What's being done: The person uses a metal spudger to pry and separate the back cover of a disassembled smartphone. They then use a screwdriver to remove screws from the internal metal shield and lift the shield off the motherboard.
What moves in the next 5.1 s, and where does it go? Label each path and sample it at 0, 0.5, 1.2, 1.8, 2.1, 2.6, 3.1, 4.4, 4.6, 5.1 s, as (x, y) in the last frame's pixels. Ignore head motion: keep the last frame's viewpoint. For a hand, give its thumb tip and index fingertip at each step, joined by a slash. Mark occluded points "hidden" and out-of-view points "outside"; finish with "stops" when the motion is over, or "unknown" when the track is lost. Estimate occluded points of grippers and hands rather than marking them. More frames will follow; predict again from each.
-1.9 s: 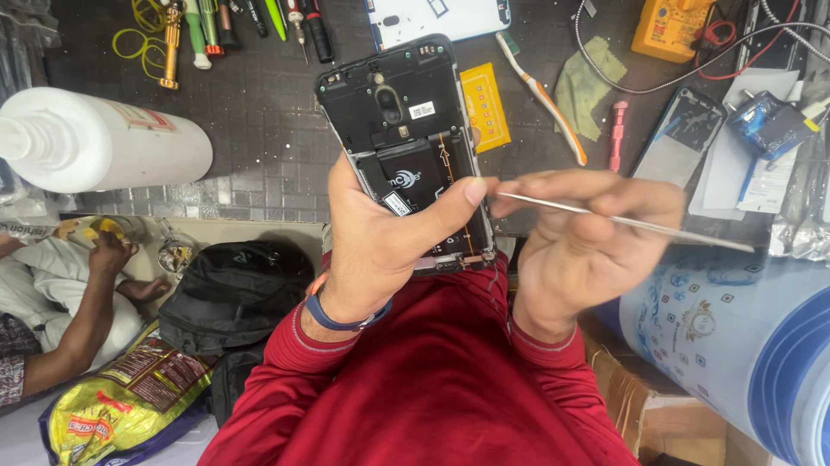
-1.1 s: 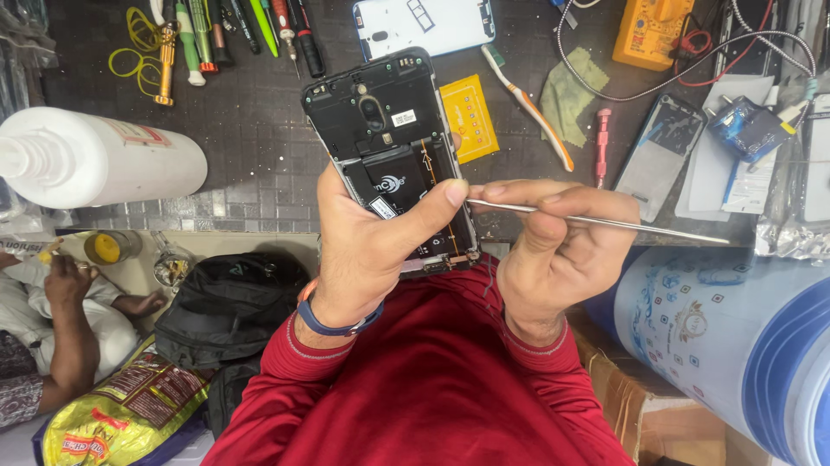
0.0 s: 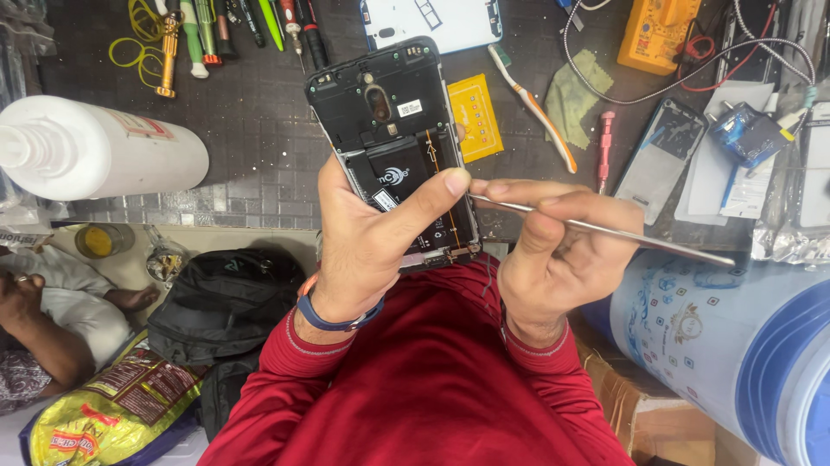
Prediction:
opened black smartphone: (393, 155) (382, 152) (382, 148) (376, 141) (374, 142) (372, 142) (367, 142) (361, 159) stops
metal tweezers: (602, 230) (592, 249) (599, 256) (575, 289) (579, 286) (577, 282) (550, 297) (506, 309) stops
left hand: (456, 177)/(436, 140) (450, 170)/(429, 135) (450, 170)/(428, 131) (445, 167)/(420, 124) (448, 168)/(420, 124) (447, 166)/(420, 122) (443, 166)/(422, 116) (437, 188)/(425, 155) (427, 192)/(423, 151) (438, 195)/(421, 138)
right hand: (542, 224)/(566, 201) (536, 233)/(557, 213) (541, 243)/(564, 221) (507, 240)/(551, 248) (508, 235)/(553, 247) (506, 231)/(551, 243) (486, 239)/(531, 252) (459, 264)/(504, 273) (458, 267)/(503, 279) (455, 270)/(497, 280)

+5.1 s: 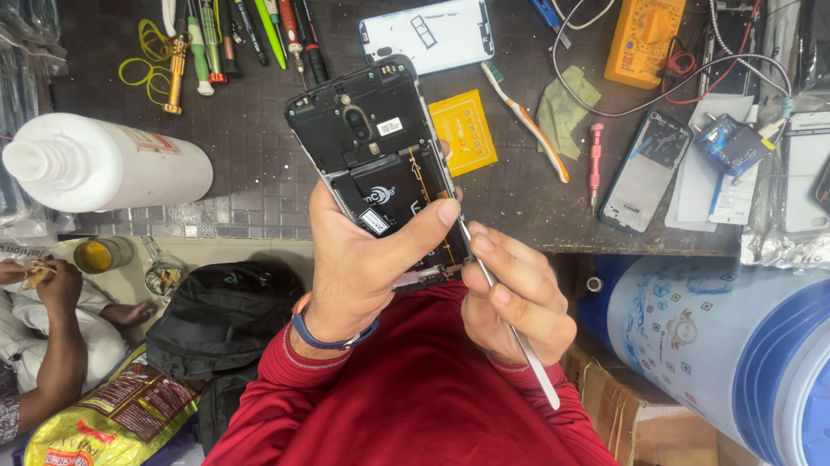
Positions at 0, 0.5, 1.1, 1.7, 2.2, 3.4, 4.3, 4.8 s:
opened black smartphone: (380, 173) (379, 173) (380, 173) (383, 174) (371, 167) (371, 164) stops
metal tweezers: (507, 311) (519, 308) (511, 296) (505, 291) (652, 339) (585, 257) (578, 278) (590, 293)
left hand: (448, 206)/(432, 155) (441, 207)/(428, 159) (442, 207)/(430, 164) (448, 208)/(439, 158) (437, 196)/(412, 145) (455, 199)/(420, 140) stops
right hand: (464, 275)/(504, 284) (478, 277)/(518, 278) (465, 260)/(507, 265) (465, 241)/(500, 260) (584, 298)/(600, 274) (515, 238)/(528, 222) (496, 232)/(506, 230) (502, 243)/(512, 237)

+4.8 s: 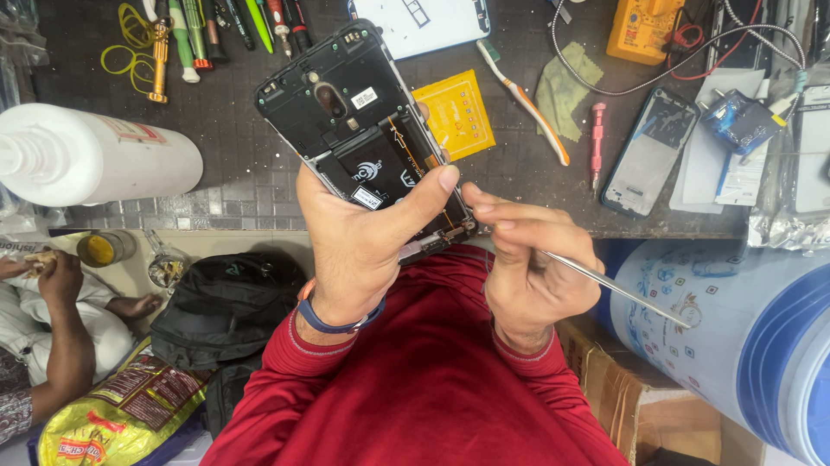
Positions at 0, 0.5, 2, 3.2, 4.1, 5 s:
opened black smartphone: (364, 145) (364, 142) (358, 141) (510, 288) (498, 295) (500, 289)
metal tweezers: (586, 272) (585, 270) (590, 272) (651, 171) (550, 205) (563, 214)
left hand: (447, 175)/(414, 122) (446, 170)/(413, 116) (444, 172)/(402, 120) (409, 316)/(453, 294) (482, 239)/(531, 259) (484, 250)/(525, 252)
right hand: (499, 225)/(509, 218) (501, 223)/(509, 220) (517, 233)/(548, 230) (600, 256)/(578, 231) (558, 267)/(521, 243) (509, 256)/(524, 239)

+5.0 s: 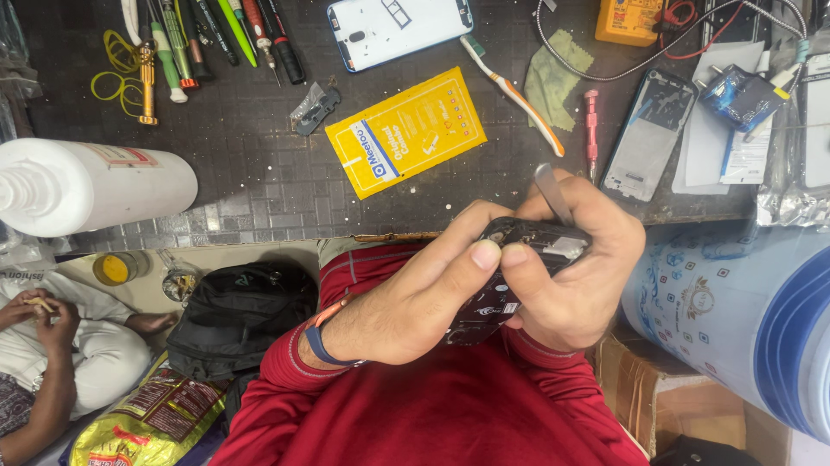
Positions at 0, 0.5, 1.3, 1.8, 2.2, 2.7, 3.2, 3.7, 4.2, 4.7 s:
opened black smartphone: (503, 282) (499, 283) (489, 278) (469, 266) (416, 270) (414, 267) (409, 273) stops
metal tweezers: (558, 205) (557, 201) (535, 180) (567, 136) (545, 172) (525, 156) (512, 167) stops
small black phone shield: (315, 107) (315, 107) (315, 107) (315, 107) (315, 107) (315, 107) (315, 107) (324, 127) (363, 99) (503, 171)
left hand: (484, 245)/(526, 244) (479, 246)/(523, 246) (479, 245)/(513, 233) (454, 229)/(498, 209) (387, 215)/(445, 225) (377, 208)/(436, 208) (377, 225)/(432, 217) (377, 230)/(429, 215) (367, 223)/(433, 208) (373, 224)/(436, 208)
right hand: (509, 250)/(524, 231) (510, 253)/(524, 230) (518, 233)/(513, 224) (574, 196)/(517, 182) (555, 203)/(555, 173) (531, 180)/(545, 150) (375, 123)/(363, 83) (336, 130)/(341, 106) (384, 63)/(386, 60) (505, 170)/(540, 145)

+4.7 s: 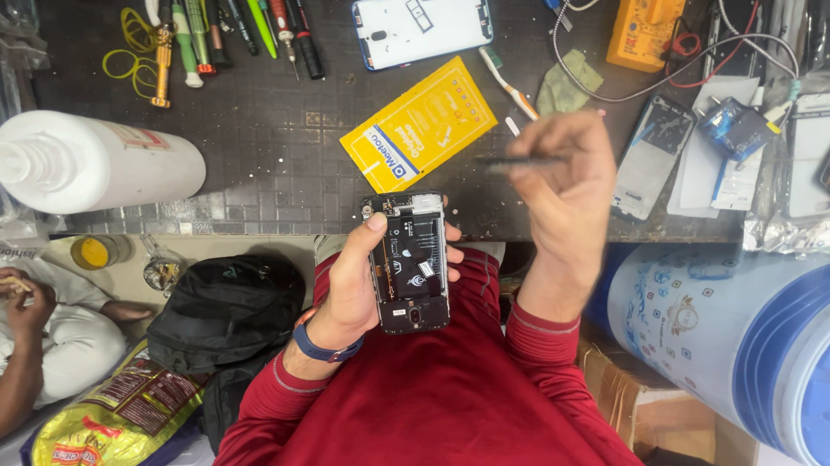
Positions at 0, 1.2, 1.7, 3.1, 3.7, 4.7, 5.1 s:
opened black smartphone: (409, 263) (422, 269) (422, 267) (421, 262) (435, 265) (461, 278) (460, 272)
small black phone shield: (521, 162) (425, 212) (418, 213) (421, 212) (442, 217) (465, 279) (480, 271)
left hand: (378, 214)/(439, 203) (366, 201)/(450, 217) (373, 203)/(447, 226) (374, 202)/(446, 207) (407, 222)/(420, 225) (442, 295)/(466, 249) (448, 283)/(447, 243)
right hand: (512, 167)/(548, 145) (448, 215)/(444, 200) (431, 221)/(427, 209) (453, 209)/(441, 192) (467, 214)/(467, 213) (489, 286)/(495, 262) (505, 286)/(514, 256)

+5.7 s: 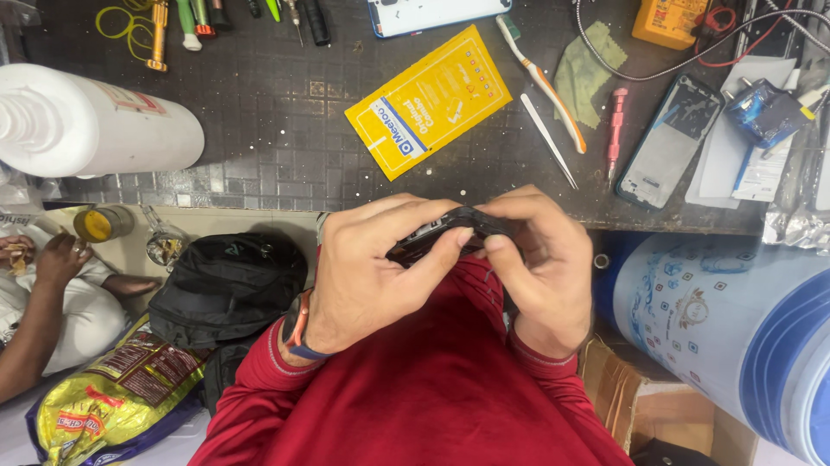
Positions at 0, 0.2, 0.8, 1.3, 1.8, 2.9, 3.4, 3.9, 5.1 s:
opened black smartphone: (447, 230) (464, 241) (474, 249) (461, 237) (432, 158) (424, 117) (436, 105) stops
small black phone shield: (485, 225) (484, 232) (504, 240) (505, 219) (496, 129) (481, 109) (497, 102) stops
pink screwdriver: (616, 131) (616, 131) (616, 131) (616, 131) (616, 131) (616, 131) (623, 110) (705, 121) (564, 71)
left hand: (459, 232)/(456, 206) (475, 244)/(474, 219) (481, 252)/(487, 220) (473, 220)/(473, 188) (414, 227)/(337, 126) (370, 167)/(369, 83) (451, 165)/(456, 93) (455, 152)/(457, 93) (466, 155)/(494, 116)
right hand: (485, 235)/(485, 211) (482, 237)/(489, 216) (490, 256)/(499, 236) (500, 235)/(500, 214) (501, 139)/(502, 120) (535, 159)/(553, 142) (605, 127)/(619, 113) (671, 120)/(682, 118) (529, 84)/(613, 41)

